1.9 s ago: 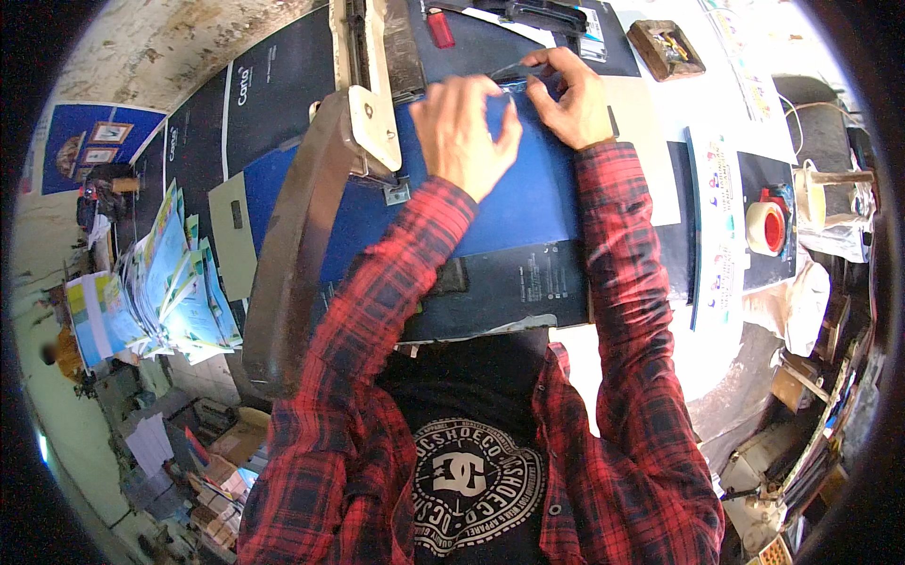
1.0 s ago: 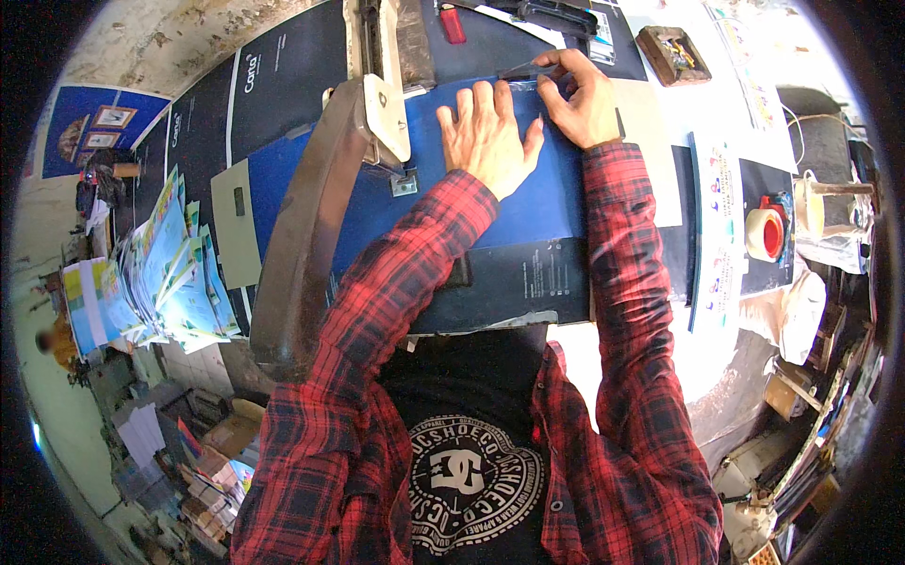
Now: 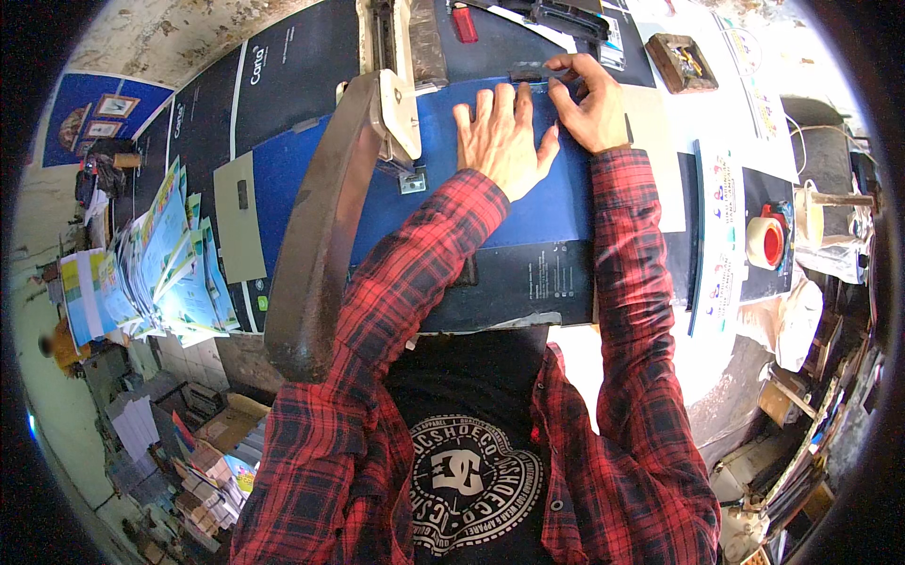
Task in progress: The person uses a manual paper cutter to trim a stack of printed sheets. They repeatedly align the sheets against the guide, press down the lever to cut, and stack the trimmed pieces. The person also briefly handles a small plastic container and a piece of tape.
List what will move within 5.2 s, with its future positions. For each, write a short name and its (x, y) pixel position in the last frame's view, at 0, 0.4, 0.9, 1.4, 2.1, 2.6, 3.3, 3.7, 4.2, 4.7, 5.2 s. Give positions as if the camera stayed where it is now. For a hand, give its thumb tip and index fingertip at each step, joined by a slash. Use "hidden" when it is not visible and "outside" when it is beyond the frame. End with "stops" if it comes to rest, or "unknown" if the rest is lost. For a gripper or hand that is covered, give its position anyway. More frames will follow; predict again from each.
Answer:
left hand: (552, 132)/(523, 87) (555, 135)/(529, 88) (553, 133)/(531, 85) (556, 134)/(539, 86) (562, 133)/(540, 85) (555, 132)/(527, 88) (562, 134)/(544, 87) (562, 133)/(541, 84) (541, 118)/(508, 85) (561, 131)/(543, 87) (556, 124)/(516, 85)
right hand: (556, 85)/(553, 65) (558, 85)/(555, 66) (558, 85)/(554, 65) (558, 84)/(556, 65) (559, 84)/(556, 65) (560, 84)/(556, 65) (570, 69)/(558, 62) (571, 68)/(558, 62) (570, 70)/(559, 62) stops

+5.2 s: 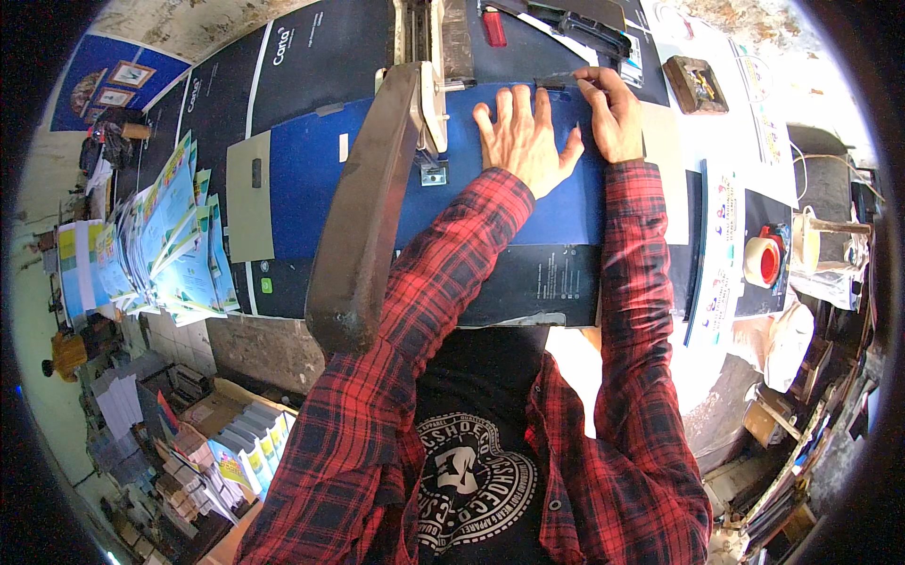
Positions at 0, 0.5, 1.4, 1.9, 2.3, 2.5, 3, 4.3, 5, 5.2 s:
left hand: (574, 133)/(538, 92) (541, 84)/(523, 61) (547, 74)/(533, 66) (547, 77)/(529, 62) (548, 81)/(536, 64) (548, 82)/(545, 67) (554, 107)/(556, 88) stops
right hand: (585, 84)/(580, 75) (577, 89)/(577, 75) (578, 89)/(576, 72) (577, 89)/(575, 71) (578, 89)/(574, 70) (578, 89)/(574, 70) (579, 89)/(574, 70) (581, 88)/(572, 68) (584, 89)/(583, 55) (587, 90)/(592, 46)

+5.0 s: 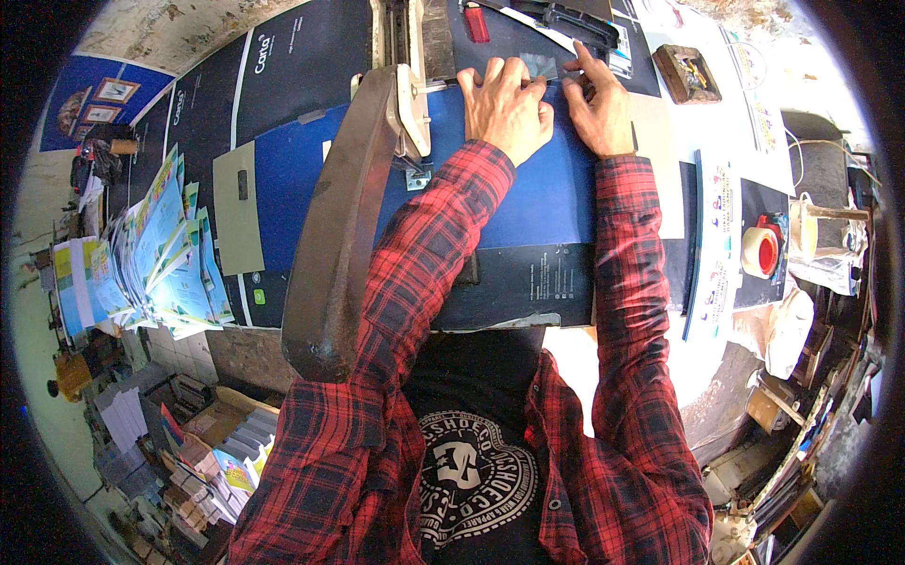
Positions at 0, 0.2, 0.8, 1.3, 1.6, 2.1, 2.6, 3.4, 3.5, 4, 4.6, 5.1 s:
left hand: (539, 104)/(540, 85) (537, 104)/(539, 86) (536, 105)/(539, 83) (537, 107)/(536, 83) (535, 107)/(534, 83) (525, 101)/(523, 79) (532, 102)/(533, 76) (540, 100)/(527, 71) (541, 99)/(527, 71) (544, 95)/(542, 53) (539, 76)/(526, 45) (528, 36)/(526, 8)

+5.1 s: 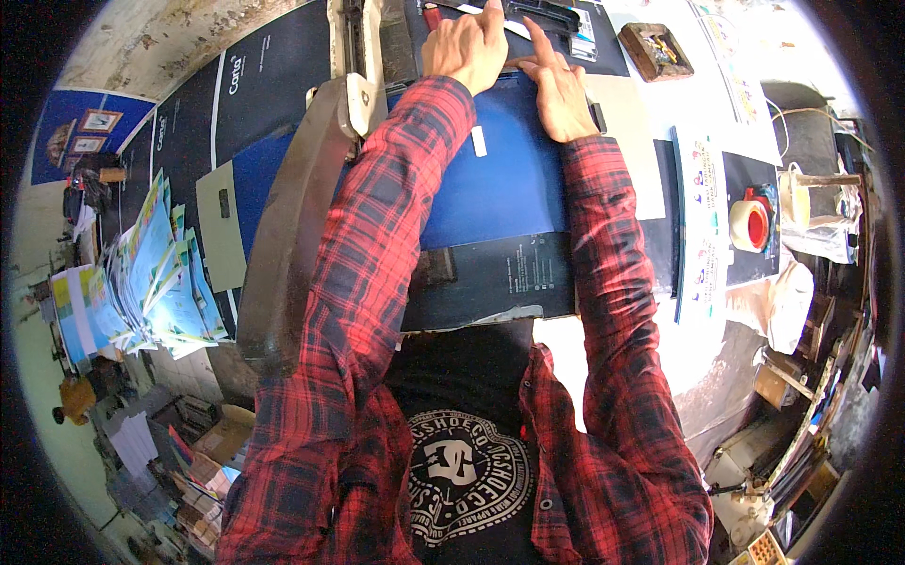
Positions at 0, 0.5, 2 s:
left hand: (489, 30)/(486, 3) (495, 18)/outside (529, 41)/(483, 49)
right hand: (531, 68)/(530, 24) (571, 53)/(562, 15) (553, 64)/(554, 21)

